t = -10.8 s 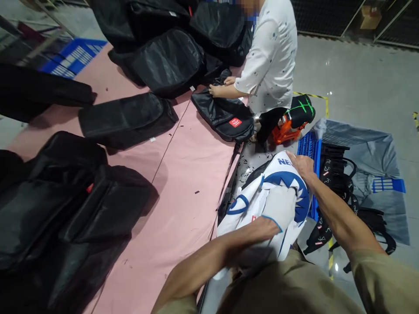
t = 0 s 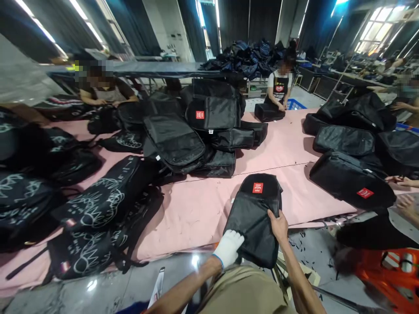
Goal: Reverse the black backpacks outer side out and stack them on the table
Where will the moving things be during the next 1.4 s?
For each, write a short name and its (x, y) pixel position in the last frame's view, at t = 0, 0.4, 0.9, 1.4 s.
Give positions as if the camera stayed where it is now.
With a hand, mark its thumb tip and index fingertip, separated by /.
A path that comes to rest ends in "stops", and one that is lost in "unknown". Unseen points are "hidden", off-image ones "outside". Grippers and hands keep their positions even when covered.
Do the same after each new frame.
black backpack with red label and white print: (254, 218) (274, 200) (280, 208) (271, 213)
left hand: (236, 254)/(242, 241) (267, 196)/(257, 183) (268, 213)/(263, 201) (251, 196)/(249, 191)
right hand: (270, 210)/(273, 213) (260, 234)/(259, 232) unknown

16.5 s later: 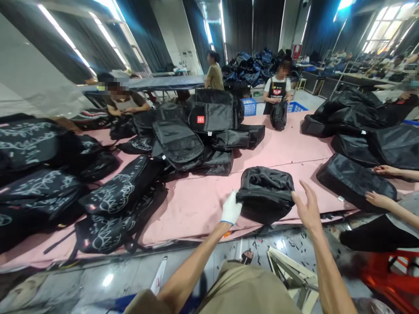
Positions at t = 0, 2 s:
black backpack with red label and white print: (265, 194) (277, 227)
right hand: (292, 194)/(297, 182) (297, 215)/(299, 223)

